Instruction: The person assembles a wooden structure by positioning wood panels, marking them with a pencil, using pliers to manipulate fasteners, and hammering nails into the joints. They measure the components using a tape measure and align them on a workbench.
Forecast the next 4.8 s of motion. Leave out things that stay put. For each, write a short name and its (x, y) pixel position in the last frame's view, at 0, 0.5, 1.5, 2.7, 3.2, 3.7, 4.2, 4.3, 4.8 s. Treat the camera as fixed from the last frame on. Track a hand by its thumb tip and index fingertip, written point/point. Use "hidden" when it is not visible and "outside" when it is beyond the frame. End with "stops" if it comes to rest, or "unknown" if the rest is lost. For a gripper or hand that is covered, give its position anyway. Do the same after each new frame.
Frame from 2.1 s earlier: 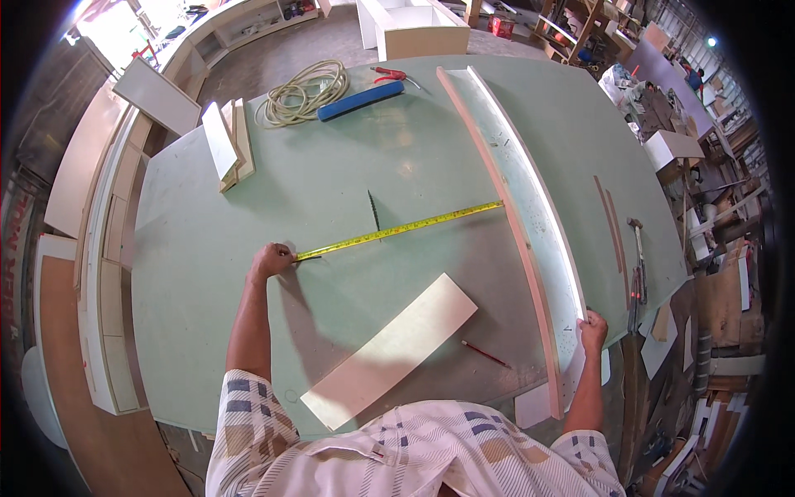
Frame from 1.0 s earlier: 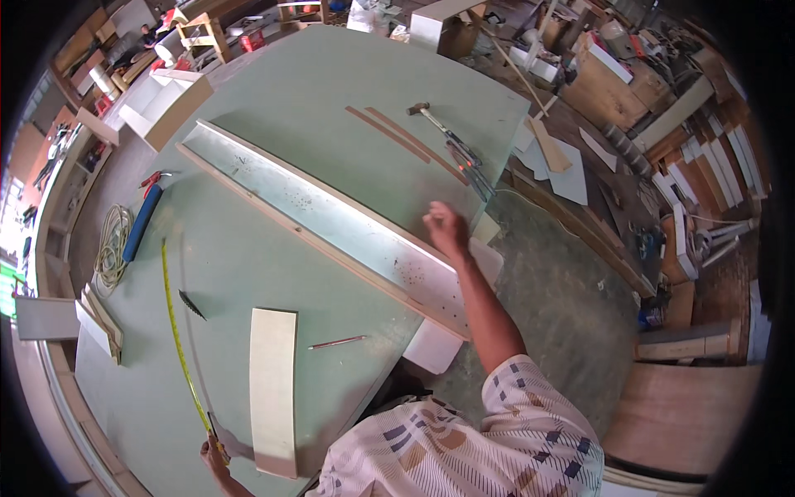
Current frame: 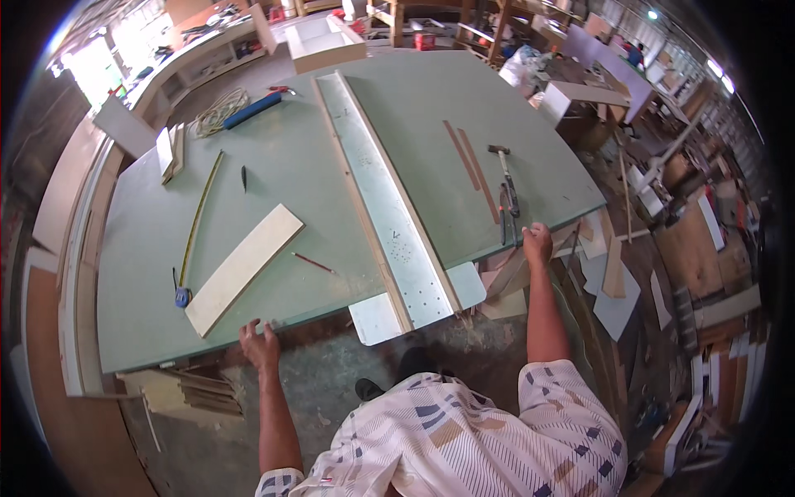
long wood-edged saw fence: (383, 203) (383, 203) (374, 190) (372, 189) (363, 171) (357, 158) (360, 161) (362, 161) (372, 158)
hammer: (507, 176) (505, 173) (423, 241) (418, 236) (402, 149) (376, 76) (397, 126) (414, 151) (457, 190)
left hand: (264, 322)/(256, 319) (364, 221)/(347, 226) (360, 204)/(351, 211) (361, 207)/(352, 212) (353, 191)/(346, 196) (351, 185)/(345, 191) (350, 183)/(344, 189) (350, 182)/(343, 188) (343, 184)/(331, 194)
right hand: (525, 225)/(534, 221) (496, 194)/(508, 184) (446, 261)/(449, 255) (435, 255)/(446, 255) (413, 165)/(419, 167) (374, 93)/(378, 95) (398, 132)/(404, 141) (414, 156)/(418, 167) (456, 191)/(461, 197)

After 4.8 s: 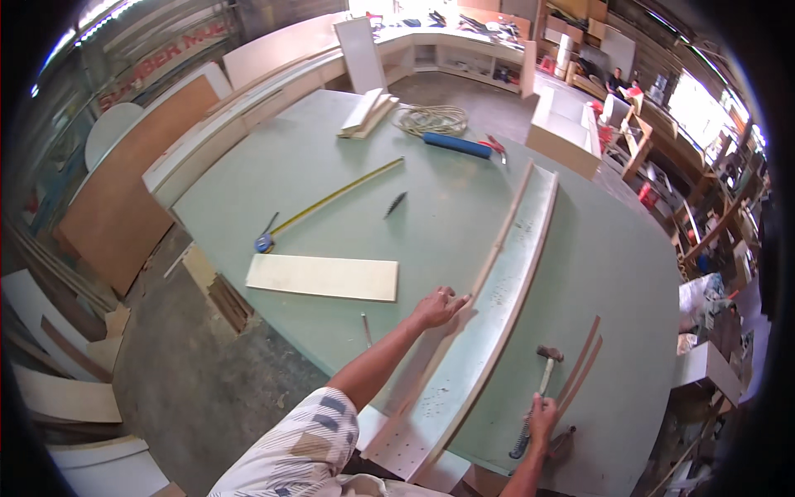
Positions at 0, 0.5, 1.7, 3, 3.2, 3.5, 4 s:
blue tape measure with yellow blade: (265, 242) (265, 242) (264, 233) (221, 202) stops
wide pale plywood panel: (322, 277) (322, 277) (319, 281) (335, 286) stops
white laminated board: (361, 109) (361, 109) (361, 109) (354, 105) (348, 102) (340, 100) (340, 100)
narrow pale plywood strip: (379, 117) (379, 117) (379, 117) (379, 117) (379, 117) (375, 117) (348, 132)
narrow tan wood strip: (370, 116) (370, 116) (370, 116) (367, 110) (358, 112) (350, 115) (350, 115)
left hand: (462, 297)/(448, 292) (258, 356)/(257, 358) (278, 249)/(278, 241) (361, 137)/(363, 133) (349, 132)/(350, 128) (373, 132)/(363, 124) (327, 144)/(344, 149)
right hand: (539, 393)/(538, 399) (441, 352)/(449, 348) (338, 259)/(344, 259) stops

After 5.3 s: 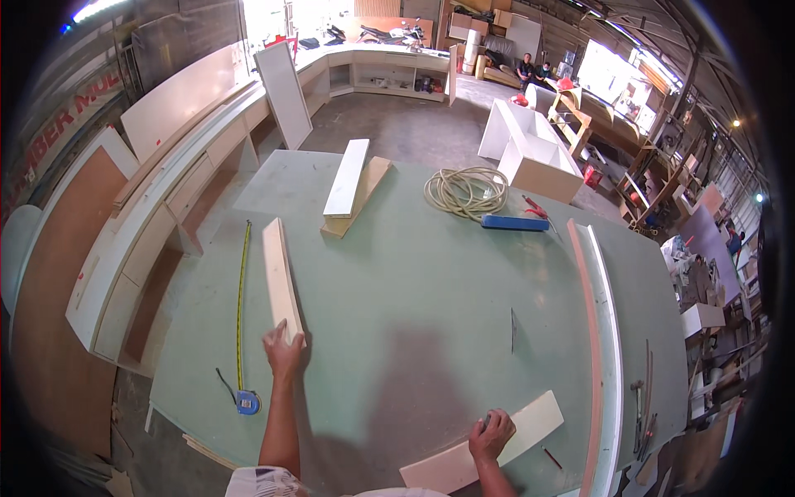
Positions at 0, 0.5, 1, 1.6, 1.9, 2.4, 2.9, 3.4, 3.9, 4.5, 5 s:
wide pale plywood panel: (486, 447) (486, 447) (486, 447) (486, 447) (475, 444) (466, 462) stops
white laminated board: (347, 176) (346, 179) (350, 240) (444, 396) (527, 411) (529, 387) (527, 384) (536, 387) (540, 393) stops
narrow pale plywood strip: (283, 282) (270, 272) stops
left hand: (303, 334)/(292, 320) (356, 216)/(329, 205) (339, 291)/(365, 292) (463, 471)/(459, 444) (471, 479)/(477, 440) (447, 488)/(464, 455) (422, 362)/(406, 349) (438, 375)/(429, 370) (456, 397)/(438, 392) (463, 394)/(443, 392) (453, 396)/(432, 392)
right hand: (482, 420)/(492, 411) (482, 425)/(493, 414) (484, 419)/(494, 410) (460, 454)/(469, 436) (576, 426)/(568, 420) (583, 384)/(588, 381) (548, 414)/(564, 399) (563, 406)/(572, 393) (566, 406)/(575, 389) (565, 406)/(575, 389) (559, 412)/(573, 394)

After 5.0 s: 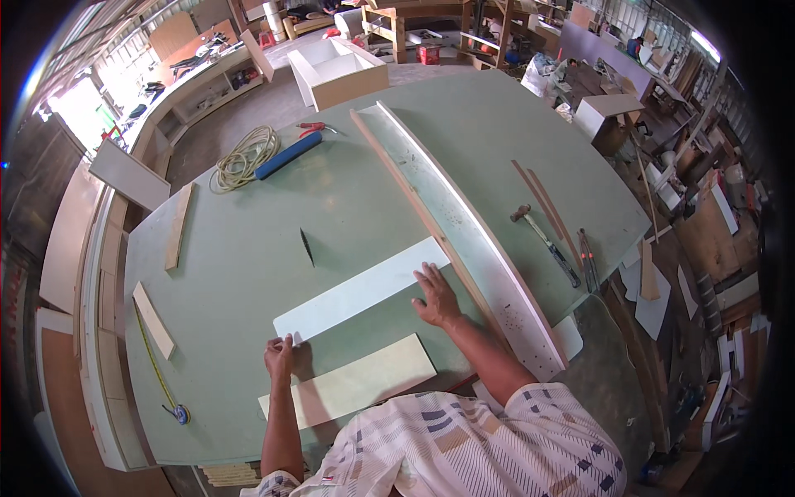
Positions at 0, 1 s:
left hand: (289, 331)/(282, 336) (311, 353)/(303, 311)
right hand: (417, 293)/(419, 266) (433, 255)/(411, 249)

